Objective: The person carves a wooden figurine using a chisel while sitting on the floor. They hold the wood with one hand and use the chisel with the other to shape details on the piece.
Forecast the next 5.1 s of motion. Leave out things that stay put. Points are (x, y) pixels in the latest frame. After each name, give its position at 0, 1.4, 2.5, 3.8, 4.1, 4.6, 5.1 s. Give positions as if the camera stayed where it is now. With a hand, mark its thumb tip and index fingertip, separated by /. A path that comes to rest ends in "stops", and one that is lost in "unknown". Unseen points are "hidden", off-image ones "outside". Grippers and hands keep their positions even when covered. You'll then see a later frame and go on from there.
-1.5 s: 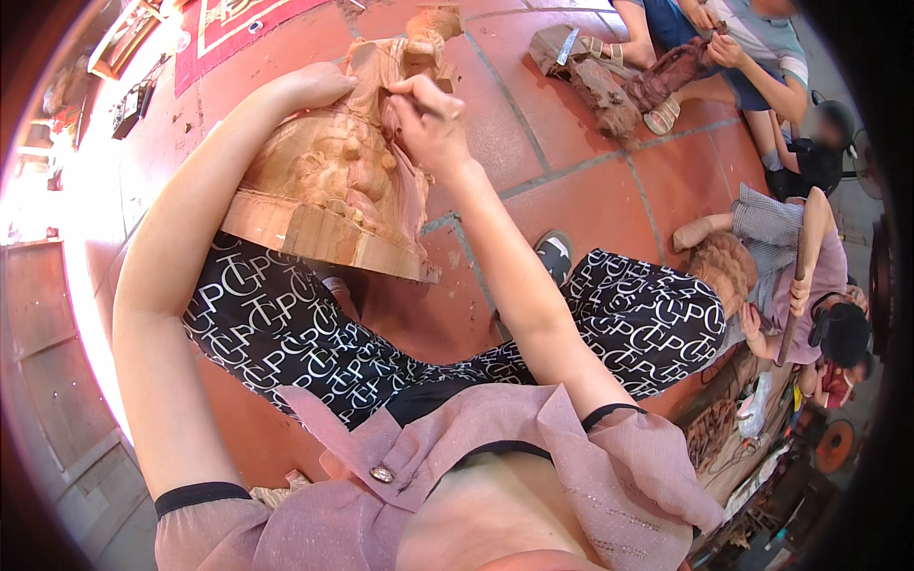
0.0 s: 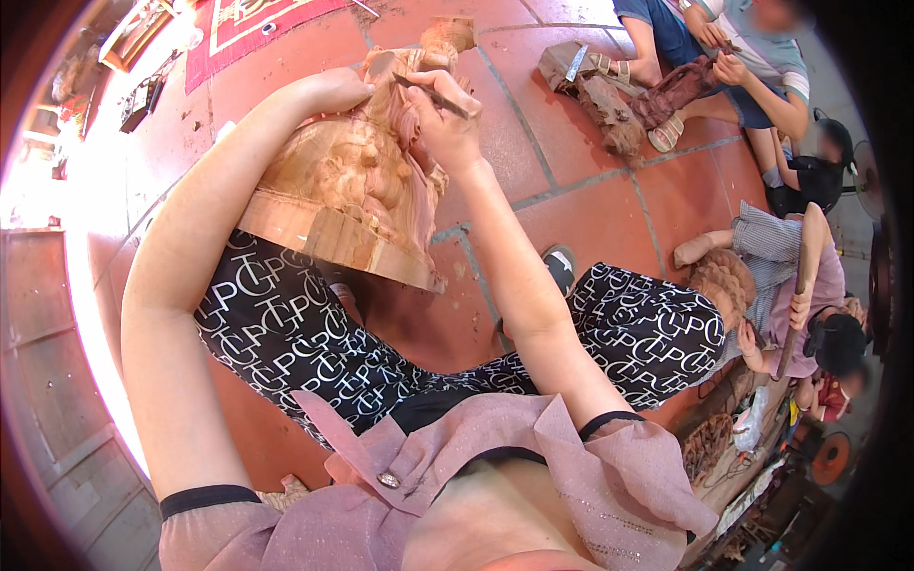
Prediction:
flat dark metal chisel: (433, 96) (445, 113) (441, 99) (423, 102) (426, 101) (452, 95) (419, 126)
right hand: (415, 93)/(414, 84) (421, 111)/(417, 101) (429, 92)/(423, 80) (407, 105)/(408, 95) (404, 104)/(407, 97) (435, 94)/(428, 88) (405, 129)/(395, 120)

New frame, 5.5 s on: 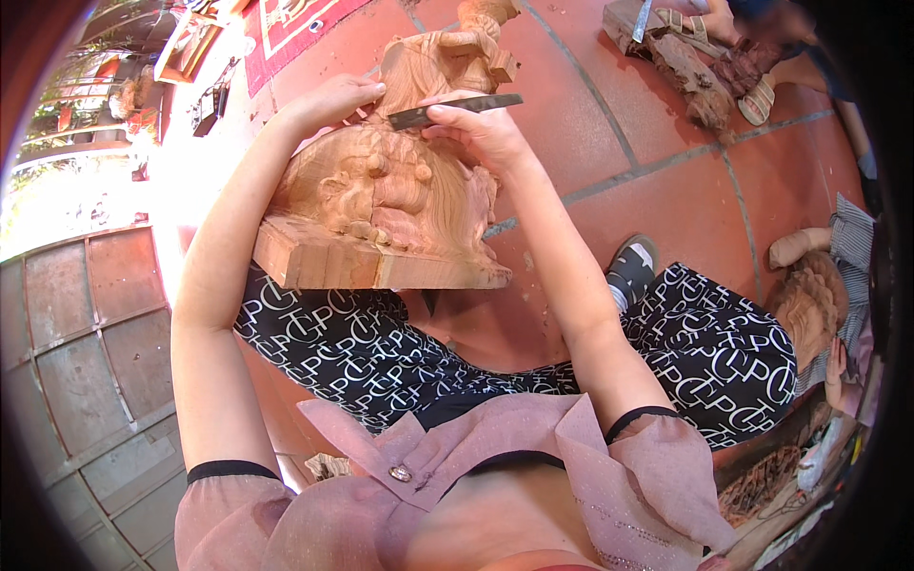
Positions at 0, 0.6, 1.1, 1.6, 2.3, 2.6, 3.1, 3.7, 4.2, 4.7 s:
flat dark metal chisel: (454, 108) (456, 98) (426, 101) (428, 104) (429, 105) (477, 80) (452, 116) (470, 105) (429, 123) (418, 165)
right hand: (434, 113)/(423, 106) (437, 98)/(427, 98) (405, 111)/(403, 107) (407, 120)/(405, 113) (401, 111)/(403, 110) (457, 76)/(450, 80) (432, 132)/(421, 123) (445, 112)/(440, 112) (394, 133)/(399, 133) (378, 177)/(382, 174)

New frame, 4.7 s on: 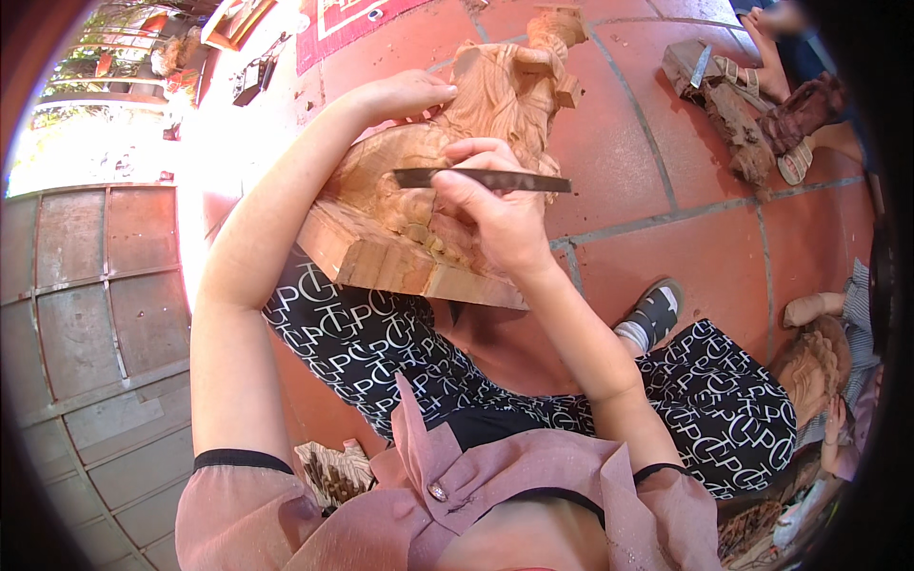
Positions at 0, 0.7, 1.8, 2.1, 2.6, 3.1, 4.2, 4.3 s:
flat dark metal chisel: (483, 180) (488, 175) (482, 177) (462, 179) (493, 169) (490, 159) (495, 134) (506, 129)
right hand: (438, 185)/(442, 181) (466, 163)/(455, 167) (472, 171)/(479, 162) (452, 175)/(456, 164) (479, 163)/(485, 152) (473, 158)/(475, 148) (479, 131)/(483, 123) (489, 126)/(492, 118)

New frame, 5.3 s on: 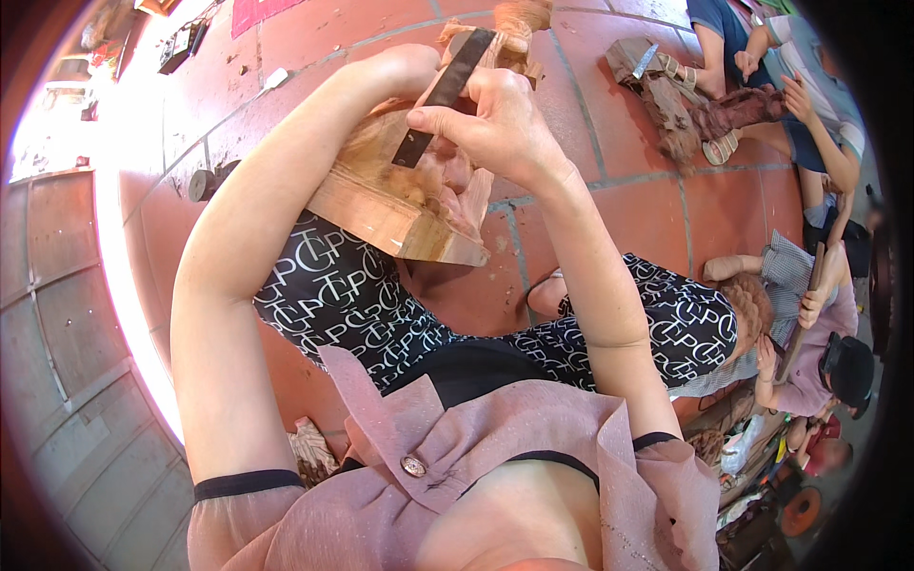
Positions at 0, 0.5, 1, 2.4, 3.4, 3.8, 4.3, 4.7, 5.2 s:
flat dark metal chisel: (443, 97) (480, 57) (391, 102) (439, 106) (468, 121) (490, 99) (462, 123) (479, 104) (451, 120)
left hand: (448, 89)/(437, 87) (395, 5)/outside (409, 86)/(398, 101) (457, 105)/(459, 92) (382, 106)/(384, 112) (376, 112)/(385, 109) stops
right hand: (422, 119)/(429, 115) (428, 81)/(438, 73) (401, 147)/(403, 135) (423, 156)/(438, 153) (432, 153)/(434, 144) (439, 139)/(440, 131) (423, 152)/(419, 137) (431, 131)/(428, 120) (422, 149)/(420, 138)

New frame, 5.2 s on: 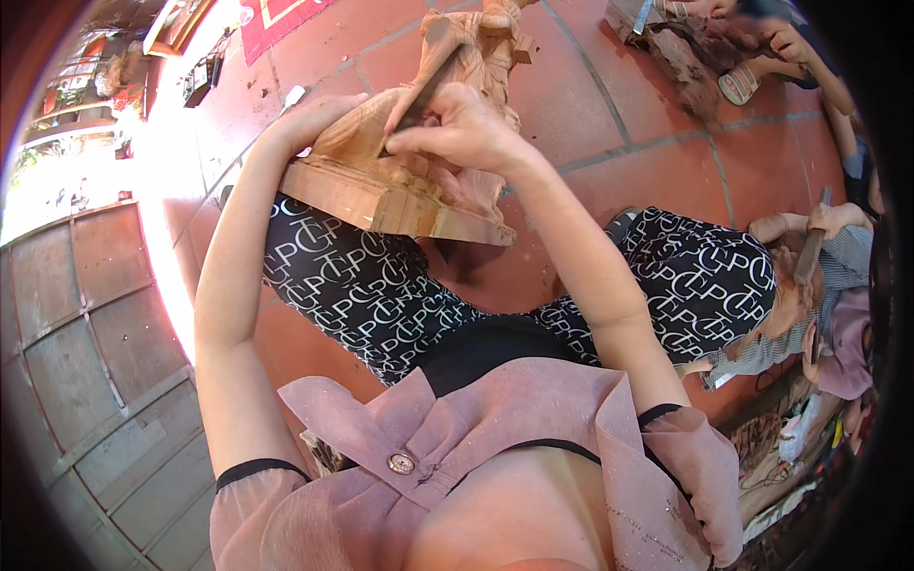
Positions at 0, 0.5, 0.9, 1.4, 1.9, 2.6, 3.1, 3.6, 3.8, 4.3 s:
flat dark metal chisel: (423, 97) (482, 79) (467, 70) (428, 96) (421, 101) (496, 78) (472, 91) (420, 77) (415, 83) (437, 67)
left hand: (364, 108)/(378, 108) (363, 109)/(376, 106) (363, 106)/(376, 104) (360, 105)/(370, 105) (360, 105)/(370, 104) (359, 102)/(368, 103) (364, 108)/(375, 99) (367, 93)/(368, 101) stops
right hand: (399, 130)/(398, 120) (445, 102)/(447, 98) (421, 105)/(425, 99) (404, 121)/(408, 115) (394, 141)/(395, 129) (460, 89)/(457, 87) (434, 108)/(440, 111) (397, 100)/(423, 100) (392, 103)/(413, 102) (411, 88)/(424, 90)

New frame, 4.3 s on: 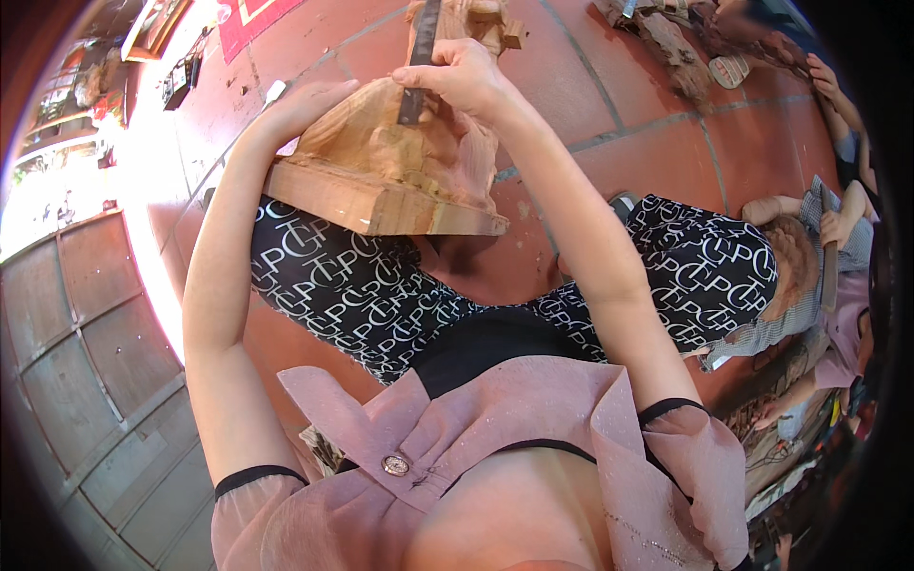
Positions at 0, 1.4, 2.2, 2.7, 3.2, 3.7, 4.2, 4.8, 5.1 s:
flat dark metal chisel: (421, 57) (464, 106) (464, 168) (475, 167) (485, 155) (472, 172) (482, 168) (492, 156) (473, 153)
left hand: (356, 86)/(357, 97) (337, 99)/(342, 106) (335, 99)/(341, 102) (340, 101)/(349, 101) (336, 106)/(345, 101) (335, 102)/(341, 99) (337, 95)/(342, 102) (340, 105)/(348, 101) (337, 105)/(348, 99)
right hand: (395, 81)/(409, 82) (433, 131)/(430, 116) (427, 160)/(426, 173) (440, 160)/(426, 165) (446, 156)/(438, 168) (439, 161)/(430, 170) (445, 168)/(432, 170) (462, 151)/(446, 154) (442, 156)/(433, 156)

